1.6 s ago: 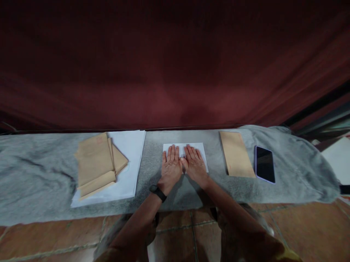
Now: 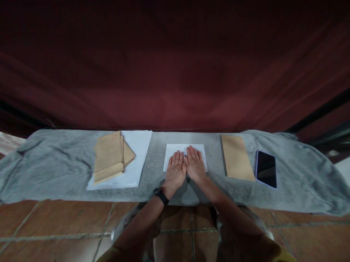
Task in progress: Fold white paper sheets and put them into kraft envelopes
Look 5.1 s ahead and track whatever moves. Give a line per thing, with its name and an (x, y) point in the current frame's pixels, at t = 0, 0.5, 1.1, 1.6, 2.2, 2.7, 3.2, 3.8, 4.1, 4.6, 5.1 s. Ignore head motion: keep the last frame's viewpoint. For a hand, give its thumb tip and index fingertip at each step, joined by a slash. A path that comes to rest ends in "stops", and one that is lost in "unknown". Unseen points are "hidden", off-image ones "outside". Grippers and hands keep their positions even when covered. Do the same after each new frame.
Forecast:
left hand: (183, 164)/(183, 154) (182, 163)/(177, 153) (183, 161)/(181, 150) (183, 159)/(180, 149) (179, 156)/(175, 147) (183, 154)/(185, 145) (182, 154)/(182, 145) (180, 155)/(177, 146) (179, 156)/(175, 146) (178, 156)/(174, 147) (179, 157)/(178, 146)
right hand: (186, 158)/(187, 150) (189, 161)/(191, 151) (193, 160)/(194, 150) (190, 160)/(192, 151) (194, 154)/(197, 147) (186, 152)/(186, 145) (186, 153)/(187, 145) (187, 154)/(190, 145) (189, 155)/(192, 146) (195, 155)/(201, 146) (184, 158)/(185, 149)

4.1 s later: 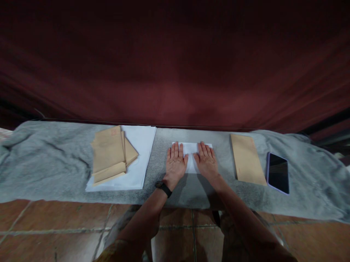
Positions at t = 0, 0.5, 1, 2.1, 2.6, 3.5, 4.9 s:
left hand: (186, 156)/(181, 145) (185, 156)/(179, 145) (185, 157)/(184, 145) (195, 163)/(193, 151) (194, 163)/(194, 151) (191, 161)/(193, 151) (181, 154)/(176, 143)
right hand: (196, 155)/(199, 145) (203, 156)/(209, 146) (191, 159)/(191, 149) (197, 161)/(195, 150) (202, 160)/(202, 149) (194, 160)/(193, 149) (202, 157)/(208, 147)

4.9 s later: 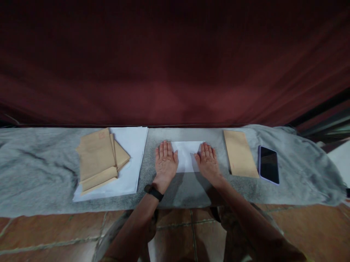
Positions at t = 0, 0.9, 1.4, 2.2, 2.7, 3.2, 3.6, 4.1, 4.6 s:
left hand: (175, 154)/(170, 143) (184, 153)/(184, 143) (181, 153)/(178, 143) (178, 156)/(173, 145) (179, 156)/(172, 146) (178, 158)/(172, 148) (180, 159)/(179, 149) (185, 160)/(183, 149) (183, 164)/(180, 151)
right hand: (196, 155)/(202, 145) (186, 152)/(187, 144) (187, 153)/(191, 143) (194, 156)/(199, 145) (195, 156)/(200, 145) (196, 156)/(200, 145) (196, 156)/(200, 145) (194, 157)/(197, 146) (190, 161)/(191, 150)

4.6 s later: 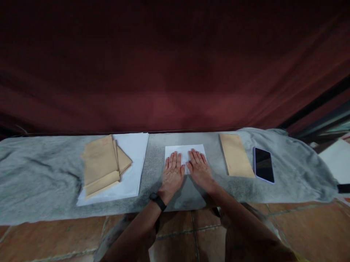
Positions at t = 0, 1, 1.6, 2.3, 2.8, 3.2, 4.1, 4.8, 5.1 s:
left hand: (182, 167)/(180, 155) (184, 160)/(185, 150) (183, 158)/(183, 148) (179, 159)/(176, 149) (176, 159)/(173, 148) (183, 160)/(183, 150) (182, 159)/(183, 149) unknown
right hand: (189, 164)/(189, 153) (188, 160)/(187, 151) (188, 157)/(187, 149) (193, 158)/(192, 148) (196, 158)/(196, 149) (190, 160)/(188, 150) stops

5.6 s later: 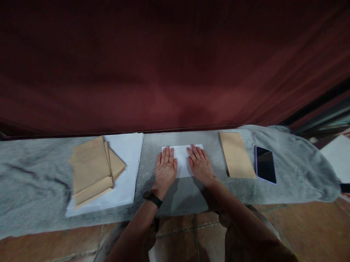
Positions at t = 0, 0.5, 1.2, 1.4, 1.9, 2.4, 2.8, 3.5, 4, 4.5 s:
left hand: (174, 161)/(172, 149) (172, 161)/(170, 149) (175, 160)/(173, 148) (180, 160)/(178, 149) (181, 159)/(180, 148) (176, 160)/(173, 149) (175, 159)/(172, 149) (182, 161)/(180, 150) (186, 167)/(181, 153) (187, 170)/(183, 155)
right hand: (189, 159)/(188, 149) (193, 159)/(191, 149) (193, 158)/(192, 148) (189, 158)/(188, 148) (186, 159)/(185, 149) (188, 159)/(188, 149) (191, 159)/(192, 149) (187, 159)/(187, 149) (193, 161)/(195, 149) (197, 161)/(201, 149)

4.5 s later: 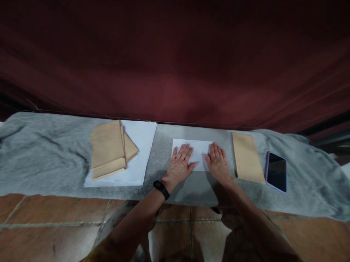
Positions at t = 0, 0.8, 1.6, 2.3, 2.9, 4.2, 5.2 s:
left hand: (196, 163)/(193, 149) (205, 191)/(205, 175) (195, 168)/(198, 157) (201, 155)/(195, 144) (194, 153)/(186, 141) (191, 168)/(192, 153) (187, 175)/(178, 158)
right hand: (206, 156)/(211, 146) (188, 160)/(183, 152) (195, 152)/(196, 141) (197, 155)/(195, 144) (198, 154)/(201, 144) (197, 167)/(199, 153) (202, 172)/(210, 158)

